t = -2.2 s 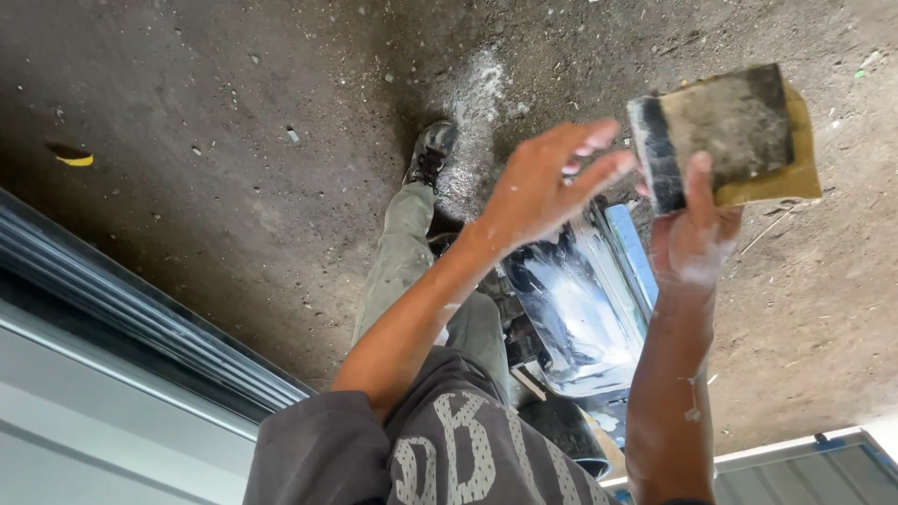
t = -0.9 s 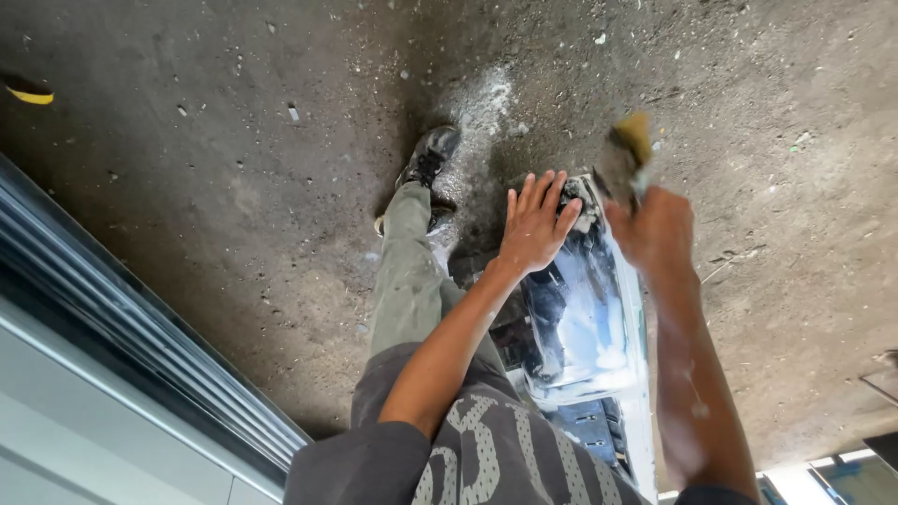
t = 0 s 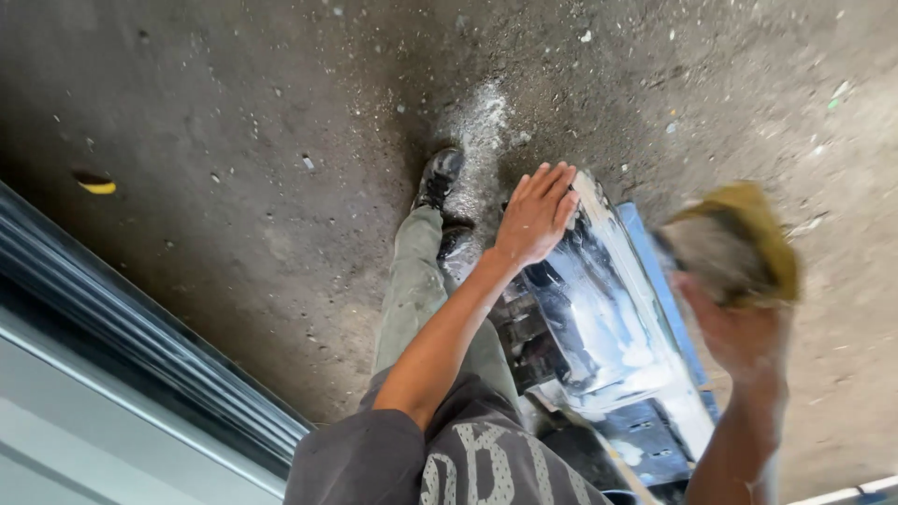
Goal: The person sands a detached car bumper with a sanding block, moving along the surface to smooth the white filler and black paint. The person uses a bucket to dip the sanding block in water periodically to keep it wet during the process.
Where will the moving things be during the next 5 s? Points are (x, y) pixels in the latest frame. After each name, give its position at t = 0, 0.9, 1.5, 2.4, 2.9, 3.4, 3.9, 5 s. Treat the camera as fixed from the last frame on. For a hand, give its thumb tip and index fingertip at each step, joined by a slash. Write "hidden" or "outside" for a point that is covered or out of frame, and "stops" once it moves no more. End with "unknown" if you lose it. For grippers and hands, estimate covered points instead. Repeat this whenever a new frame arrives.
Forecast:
sanding block wrapped in sandpaper sheets: (727, 250) (722, 377) (648, 301) (624, 292) (635, 320) (637, 343) (622, 328) (654, 348)
left hand: (574, 198)/(569, 168) (585, 165)/(569, 117) (646, 363)/(648, 305) (609, 281)/(653, 278) (624, 289)/(661, 302) (629, 307)/(661, 323) (618, 305)/(650, 310) (653, 323)/(679, 332)
right hand: (682, 280)/(717, 250) (683, 361)/(732, 369) (602, 352)/(638, 306) (633, 356)/(643, 352) (643, 359)/(642, 358) (643, 361)/(646, 361) (632, 355)/(639, 356) (649, 348)/(648, 354)

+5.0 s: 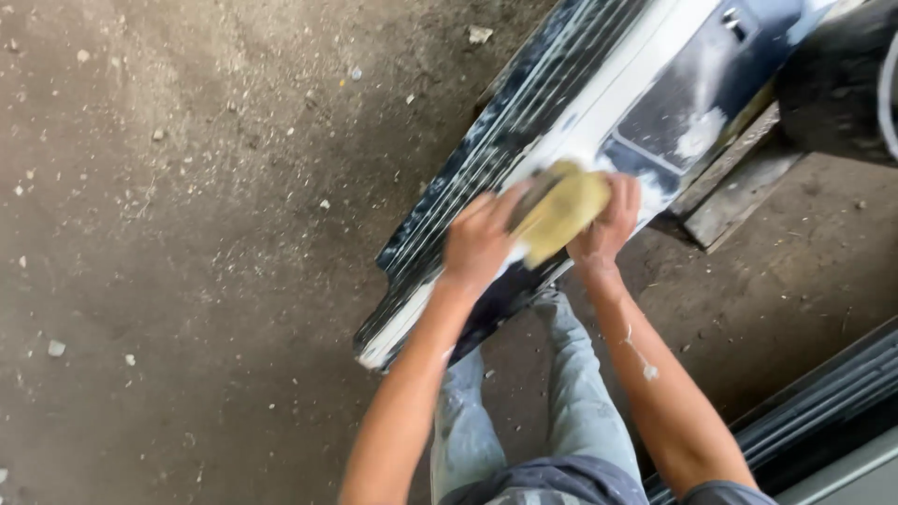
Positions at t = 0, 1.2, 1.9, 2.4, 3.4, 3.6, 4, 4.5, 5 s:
sanding block wrapped in sandpaper sheets: (556, 209) (512, 224) (415, 351) (422, 327) (515, 242) (381, 346) (439, 295) (451, 293) (501, 252)
left hand: (511, 219)/(522, 181) (493, 245)/(497, 210) (408, 347)/(392, 321) (423, 335)/(407, 305) (466, 240)/(482, 219) (365, 332)/(367, 317) (394, 307)/(406, 279) (401, 307)/(423, 279) (443, 267)/(465, 236)
right hand: (576, 188)/(595, 180) (597, 196)/(605, 182) (593, 176)/(598, 167) (604, 173)/(608, 165) (615, 178)/(624, 169) (616, 177)/(621, 169) (615, 164)/(621, 158) (618, 166)/(618, 160) (607, 172)/(611, 166)

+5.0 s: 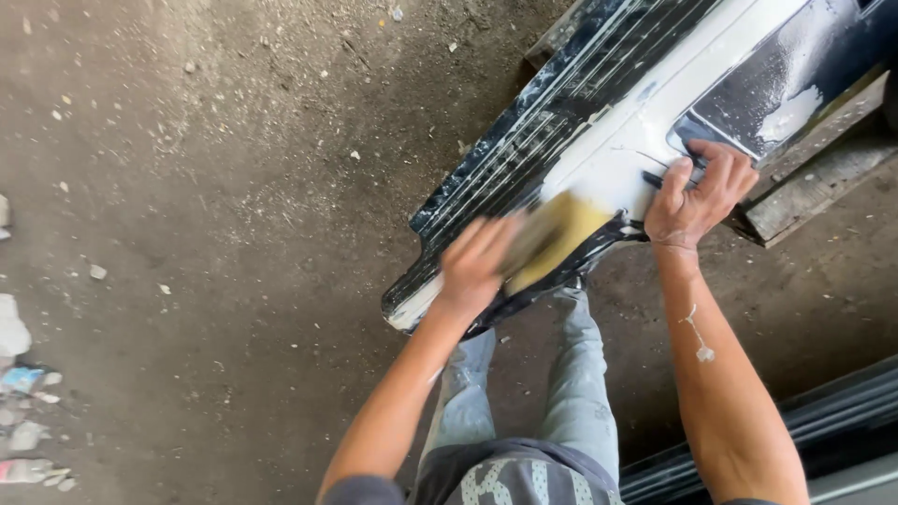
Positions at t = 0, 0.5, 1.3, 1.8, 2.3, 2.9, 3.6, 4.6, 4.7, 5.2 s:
sanding block wrapped in sandpaper sheets: (554, 238) (607, 195) (530, 263) (601, 202) (395, 360) (346, 408) (586, 394) (642, 382) (656, 377) (726, 328)
left hand: (489, 247)/(518, 217) (549, 205)/(566, 170) (470, 262)/(502, 235) (539, 216)/(559, 180) (390, 378)/(382, 357) (369, 412)/(362, 407) (547, 413)/(525, 351) (685, 466)/(672, 414) (679, 447)/(673, 406) (723, 338)/(674, 304)
right hand: (686, 163)/(690, 156) (684, 160)/(692, 155) (692, 167)/(693, 160) (690, 169)/(693, 164) (691, 128)/(729, 84) (386, 370)/(377, 319) (584, 408)/(580, 354) (711, 368)/(678, 337) (774, 382)/(702, 343) (770, 335)/(784, 281)

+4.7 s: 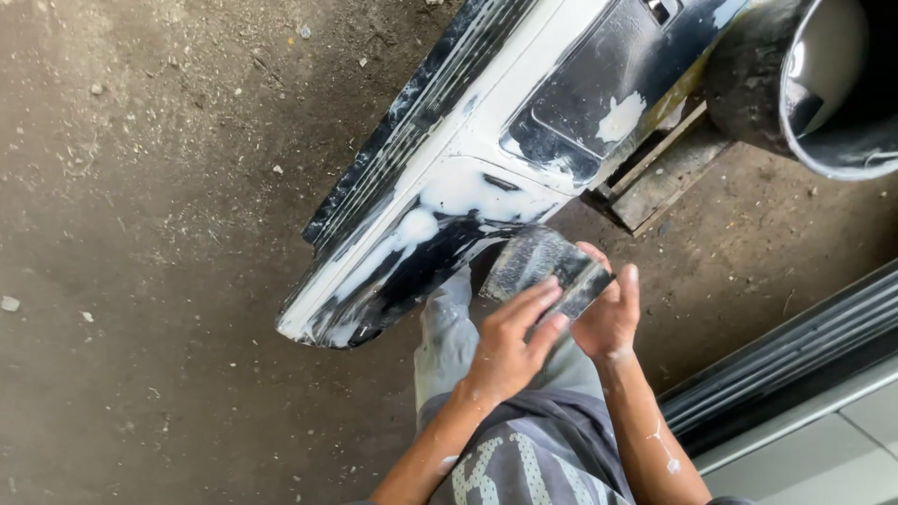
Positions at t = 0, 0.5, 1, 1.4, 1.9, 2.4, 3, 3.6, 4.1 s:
sanding block wrapped in sandpaper sheets: (546, 275) (596, 229) (609, 217) (634, 195) (621, 203) (601, 225) (589, 216) (582, 203) (587, 200)
left hand: (563, 318)/(557, 289) (589, 229)/(552, 211) (581, 226)/(567, 228) (607, 224)/(593, 215) (601, 226)/(579, 211) (582, 228)/(576, 228) (557, 215)/(555, 220) (535, 201)/(547, 212) (543, 194)/(536, 190)
right hand: (635, 265)/(582, 248) (632, 233)/(637, 191) (630, 208)/(637, 174) (629, 194)/(649, 162) (615, 209)/(633, 175) (594, 233)/(595, 181) (594, 260)/(587, 214) (577, 233)/(575, 200) (582, 236)/(584, 211)

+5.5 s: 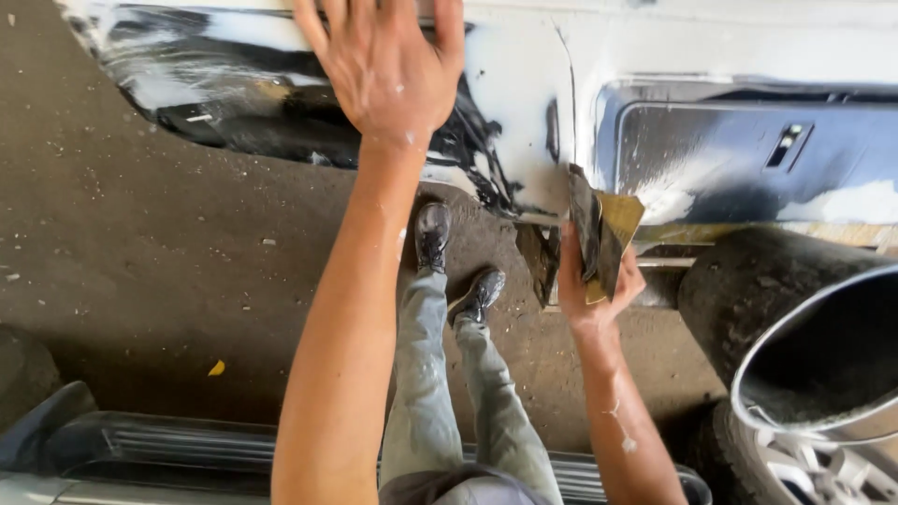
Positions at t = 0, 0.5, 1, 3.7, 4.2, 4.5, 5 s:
sanding block wrapped in sandpaper sheets: (600, 234) (610, 179) (616, 182) (600, 235) (611, 157) (599, 206) (851, 360)
right hand: (575, 224)/(582, 214) (580, 184)/(585, 185) (579, 189)/(589, 181) (573, 230)/(578, 220) (576, 173)/(580, 166) (573, 204)/(583, 194) (825, 412)/(805, 344)

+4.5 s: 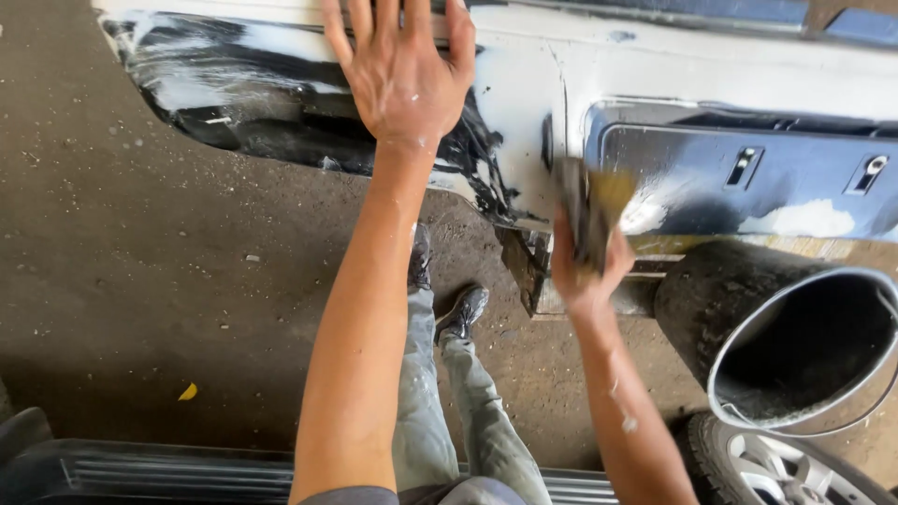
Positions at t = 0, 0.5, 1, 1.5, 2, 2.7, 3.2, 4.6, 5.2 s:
sanding block wrapped in sandpaper sheets: (591, 210) (812, 354) (735, 286) (731, 284) (788, 243) (831, 306) (749, 296) (595, 147) (613, 135)
left hand: (458, 1)/outside outside (424, 14)/outside (409, 7)/outside (458, 8)/outside (300, 6)/outside (576, 149)/(549, 70) (380, 7)/outside (377, 6)/outside
right hand: (567, 208)/(576, 199) (792, 401)/(772, 342) (731, 273)/(724, 265) (718, 279)/(713, 273) (756, 268)/(755, 220) (808, 317)/(809, 297) (731, 300)/(721, 295) (579, 151)/(613, 137) (572, 154)/(593, 131)

